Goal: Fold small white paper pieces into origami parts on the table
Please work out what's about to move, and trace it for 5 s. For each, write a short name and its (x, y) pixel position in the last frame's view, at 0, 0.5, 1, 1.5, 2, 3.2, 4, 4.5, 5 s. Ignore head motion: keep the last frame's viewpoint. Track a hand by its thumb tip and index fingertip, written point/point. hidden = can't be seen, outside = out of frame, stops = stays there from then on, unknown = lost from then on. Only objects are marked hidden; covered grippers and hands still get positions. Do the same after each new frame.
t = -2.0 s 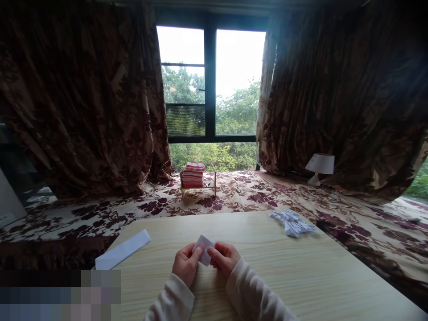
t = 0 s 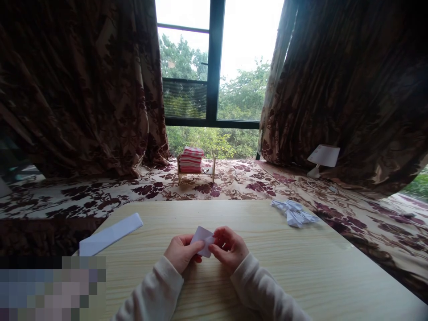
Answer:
small folded white paper: (203, 241) (204, 245) (203, 245) (202, 243) (201, 242) (205, 244) (210, 262) (205, 243) (201, 242)
left hand: (208, 242)/(208, 244) (211, 247)/(210, 249) (209, 246)/(207, 254) (209, 244)/(205, 251) (208, 239)/(204, 251) (213, 245)/(212, 245) (216, 248)/(214, 255) (207, 237)/(206, 240) (205, 235)/(203, 237)
right hand: (210, 247)/(213, 239) (211, 246)/(211, 246) (214, 244)/(211, 249) (214, 246)/(209, 250) (213, 244)/(207, 251) (215, 241)/(218, 250) (212, 241)/(215, 248) (209, 247)/(208, 241) (213, 249)/(206, 235)

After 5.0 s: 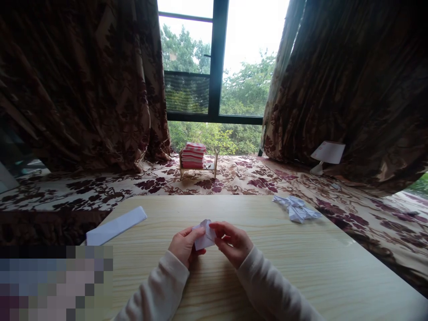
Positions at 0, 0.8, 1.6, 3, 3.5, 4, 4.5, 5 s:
small folded white paper: (205, 235) (210, 239) (211, 240) (209, 246) (204, 245) (209, 244) (213, 250) (218, 249)
left hand: (208, 227)/(206, 229) (213, 232)/(213, 233) (215, 236)/(215, 238) (208, 245)/(207, 250) (204, 250)/(205, 255) (209, 248)/(208, 253) (3, 299)/(59, 261) (40, 286)/(78, 263)
right hand: (216, 241)/(209, 228) (217, 232)/(216, 236) (216, 231)/(217, 230) unknown

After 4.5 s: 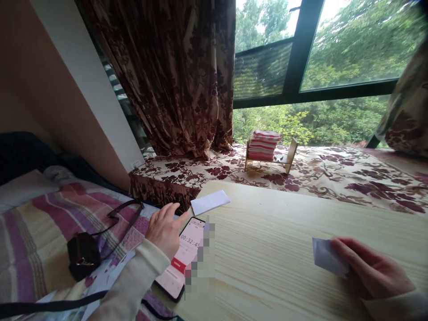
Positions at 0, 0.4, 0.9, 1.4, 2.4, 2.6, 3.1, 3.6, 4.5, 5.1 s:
small folded white paper: (330, 257) (330, 257) (330, 257) (330, 257) (330, 258) (330, 256) (355, 250) (346, 245) (324, 228) (333, 239)
left hand: (173, 226)/(189, 213) (181, 225)/(195, 218) (160, 242)/(177, 234) (134, 297)/(165, 276) (188, 300)/(215, 287) (277, 290)/(296, 279) (364, 232)/(346, 244) (362, 242)/(350, 246) (333, 226)/(321, 229) (349, 240)/(337, 244)

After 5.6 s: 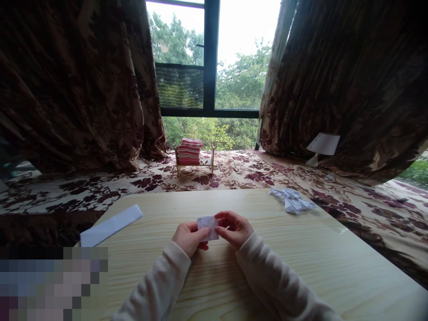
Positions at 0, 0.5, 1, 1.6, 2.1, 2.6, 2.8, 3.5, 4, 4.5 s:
left hand: (215, 229)/(213, 231) (215, 229)/(212, 230) (215, 228)/(212, 230) (214, 230)/(209, 236) (211, 226)/(208, 233) (211, 223)/(209, 229) (212, 223)/(210, 230) (213, 226)/(213, 228) (208, 221)/(206, 220) (210, 221)/(207, 222)
right hand: (215, 229)/(215, 218) (215, 228)/(216, 218) (214, 228)/(217, 223) (215, 228)/(212, 231) (216, 230)/(210, 233) (215, 225)/(212, 225) (214, 223)/(214, 228) (217, 219)/(216, 228) (209, 232)/(209, 231) (216, 228)/(210, 223)

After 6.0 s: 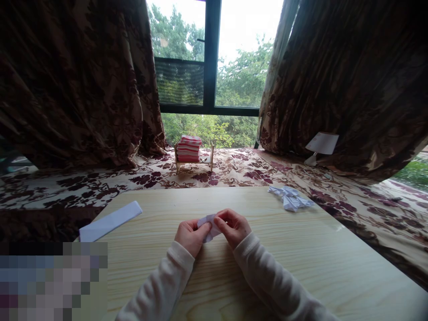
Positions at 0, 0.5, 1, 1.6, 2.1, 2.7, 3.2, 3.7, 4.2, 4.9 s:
left hand: (215, 224)/(215, 225) (214, 226)/(217, 225) (213, 225)/(213, 229) (215, 226)/(214, 231) (213, 225)/(216, 228) (216, 228)/(217, 231) (223, 234)/(219, 237) (212, 221)/(212, 221) (213, 219)/(212, 222) (212, 226)/(213, 225)

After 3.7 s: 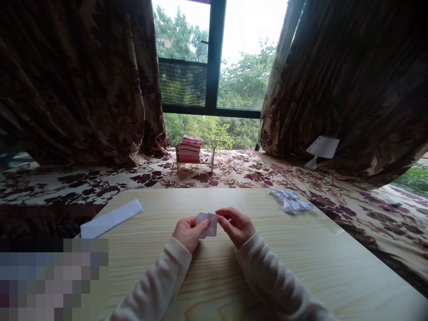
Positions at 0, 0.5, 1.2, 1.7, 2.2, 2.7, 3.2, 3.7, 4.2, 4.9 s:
left hand: (213, 220)/(212, 221) (214, 219)/(213, 222) (213, 226)/(213, 225) (209, 228)/(210, 231) (209, 227)/(209, 229) (209, 229)/(211, 230) (210, 228)/(210, 229) (211, 223)/(208, 225) (210, 221)/(211, 225) (212, 220)/(211, 220)
right hand: (218, 217)/(215, 215) (213, 223)/(216, 219) (216, 226)/(215, 227) (215, 226)/(212, 228) (214, 226)/(211, 229) (213, 226)/(211, 230) (212, 227)/(210, 229) (214, 226)/(209, 229) (215, 216)/(214, 224) (212, 219)/(213, 226)

